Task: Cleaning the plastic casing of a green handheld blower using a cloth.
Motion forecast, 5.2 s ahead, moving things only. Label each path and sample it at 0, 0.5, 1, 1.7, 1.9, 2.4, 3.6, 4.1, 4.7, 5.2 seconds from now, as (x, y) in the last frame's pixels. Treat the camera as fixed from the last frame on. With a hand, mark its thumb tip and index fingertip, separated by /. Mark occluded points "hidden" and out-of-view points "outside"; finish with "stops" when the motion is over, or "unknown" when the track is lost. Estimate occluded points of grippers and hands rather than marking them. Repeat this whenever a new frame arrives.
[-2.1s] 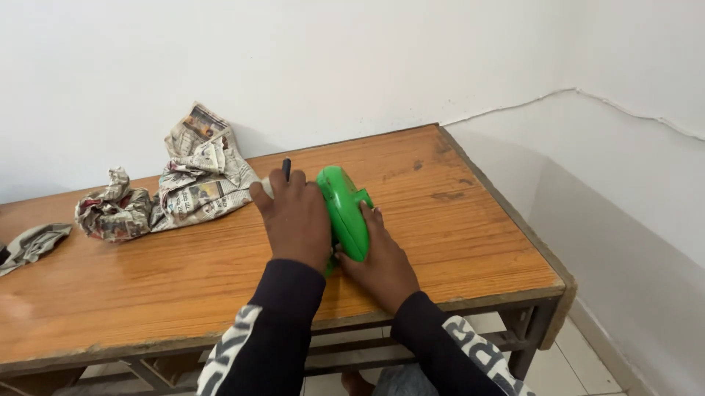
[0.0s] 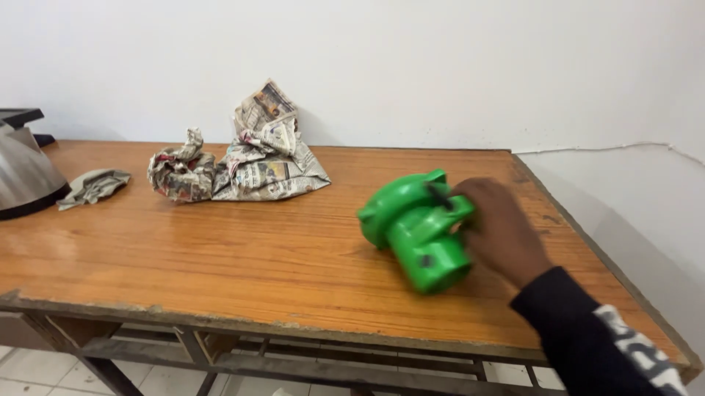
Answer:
green handheld blower: (416, 231) (452, 229) (448, 260) (446, 252) (461, 261) (434, 251) (445, 260) (429, 237) (447, 249) (483, 271)
crumpled gray cloth: hidden (336, 335) (444, 223) (427, 300) (452, 246) (388, 333) (413, 179) (440, 275) (439, 188) (475, 274)
right hand: (455, 233)/(450, 199) (460, 252)/(519, 216) (471, 285)/(470, 227) (471, 278)/(476, 225) (473, 277)/(477, 226) (463, 275)/(470, 223) (478, 285)/(470, 230) (462, 283)/(472, 226) (470, 270)/(473, 224) (498, 243)/(472, 237)

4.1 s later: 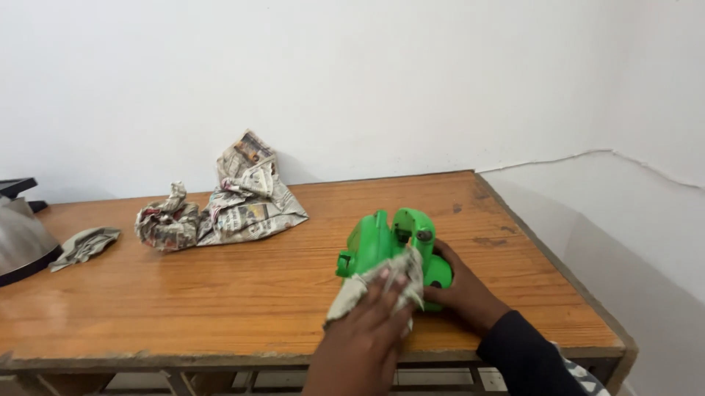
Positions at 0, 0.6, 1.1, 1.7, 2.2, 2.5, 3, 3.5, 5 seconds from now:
green handheld blower: (388, 253) (403, 262) (434, 276) (430, 261) (443, 253) (429, 261) (430, 252) (422, 247) (413, 267)
crumpled gray cloth: (386, 280) (384, 210) (411, 276) (434, 294) (430, 231) (472, 339) (388, 198) (444, 307) (373, 204)
left hand: (397, 328)/(411, 299) (396, 214)/(383, 204) (420, 329)/(410, 272) (429, 333)/(432, 289) (434, 278)/(435, 253) (469, 364)/(463, 349) (398, 223)/(397, 201) (437, 294)/(440, 261) (376, 203)/(369, 186)
right hand: (416, 289)/(424, 239) (421, 276)/(425, 238) (442, 251)/(423, 249) (466, 260)/(447, 256) (460, 257)/(446, 256) (456, 268)/(456, 262) (451, 251)/(432, 248) (454, 251)/(433, 234) (446, 260)/(431, 259)

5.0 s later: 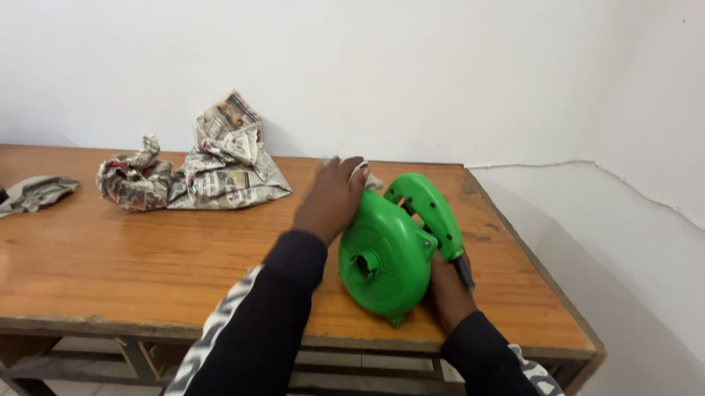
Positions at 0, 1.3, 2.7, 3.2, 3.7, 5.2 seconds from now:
green handheld blower: (397, 246) (403, 253) (401, 239) (399, 235) (405, 243) (411, 248)
crumpled gray cloth: (366, 178) (382, 311) (435, 268) (417, 226) (370, 227) (400, 232)
left hand: (370, 177)/(364, 159) (394, 347)/(381, 309) (429, 316)/(438, 281) (418, 278)/(421, 237) (364, 279)/(371, 243) (400, 261)/(400, 242)

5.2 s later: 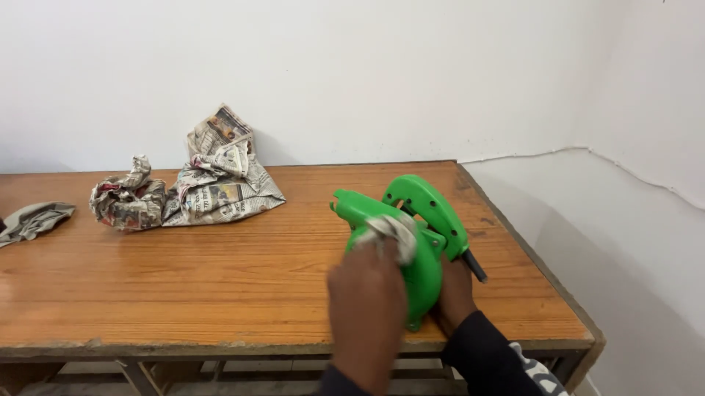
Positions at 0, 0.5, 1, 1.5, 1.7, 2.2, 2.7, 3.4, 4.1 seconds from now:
green handheld blower: (408, 251) (402, 247) (388, 239) (385, 242) (396, 256) (390, 235) (400, 255) (387, 247) (389, 249)
crumpled gray cloth: (390, 236) (381, 234) (431, 271) (385, 280) (391, 213) (424, 245) (405, 215) (337, 264) (343, 279)
left hand: (392, 266)/(391, 247) (383, 274)/(384, 243) (431, 315)/(435, 279) (384, 309)/(389, 276) (378, 219)/(371, 214) (423, 261)/(424, 244) (390, 217)/(392, 210) (330, 284)/(329, 266) (335, 292)/(336, 278)
right hand: (436, 242)/(424, 240) (426, 242)/(417, 242) (425, 256)/(412, 245) (418, 248)/(397, 258) (420, 252)/(408, 257) (431, 250)/(412, 248) (429, 249)/(412, 256) (425, 244)/(406, 252) (425, 242)/(406, 247)

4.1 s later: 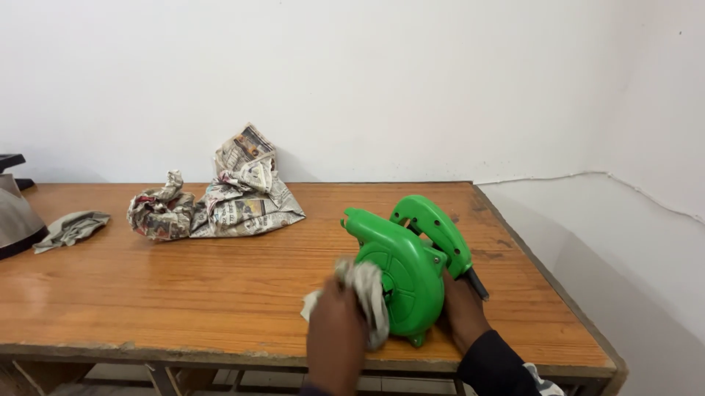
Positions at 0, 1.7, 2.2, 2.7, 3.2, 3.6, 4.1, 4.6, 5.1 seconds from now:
green handheld blower: (405, 270) (380, 248) (347, 259) (362, 261) (347, 260) (351, 271) (371, 264) (384, 256) (375, 264)
crumpled gray cloth: (361, 297) (461, 305) (326, 249) (419, 254) (373, 251) (397, 267) (408, 300) (354, 265) (424, 220)
left hand: (353, 309)/(355, 295) (363, 247)/(357, 259) (324, 268)/(331, 259) (341, 264)/(345, 271) (345, 266)/(348, 272) (353, 276)/(348, 268) (363, 276)/(350, 259) (346, 283)/(350, 271) (349, 276)/(347, 264)
right hand: (441, 264)/(422, 268) (455, 346)/(476, 311) (353, 271)/(326, 240) (412, 291)/(435, 245) (381, 232)/(382, 212) (404, 303)/(379, 266) (411, 293)/(432, 282) (358, 301)/(340, 263) (416, 240)/(418, 221)

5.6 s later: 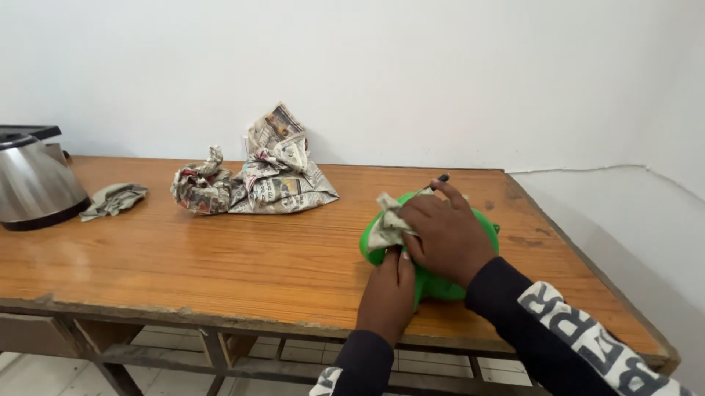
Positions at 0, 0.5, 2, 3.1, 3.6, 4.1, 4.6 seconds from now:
green handheld blower: (430, 253) (428, 252) (424, 252) (450, 250) (437, 248) (426, 239) (431, 243)
crumpled gray cloth: (391, 223) (462, 193) (340, 228) (498, 297) (500, 247) (476, 221) (427, 320)
left hand: (407, 259)/(405, 255) (403, 255)/(401, 259) (413, 280)/(400, 259) (437, 264)/(412, 246) (428, 262)/(409, 252) (422, 259)/(401, 241) (425, 259)/(407, 246)
right hand: (404, 237)/(397, 218) (467, 190)/(469, 196) (341, 277)/(343, 267) (491, 308)/(504, 294) (494, 262)/(508, 242) (483, 233)/(491, 209) (449, 315)/(448, 284)

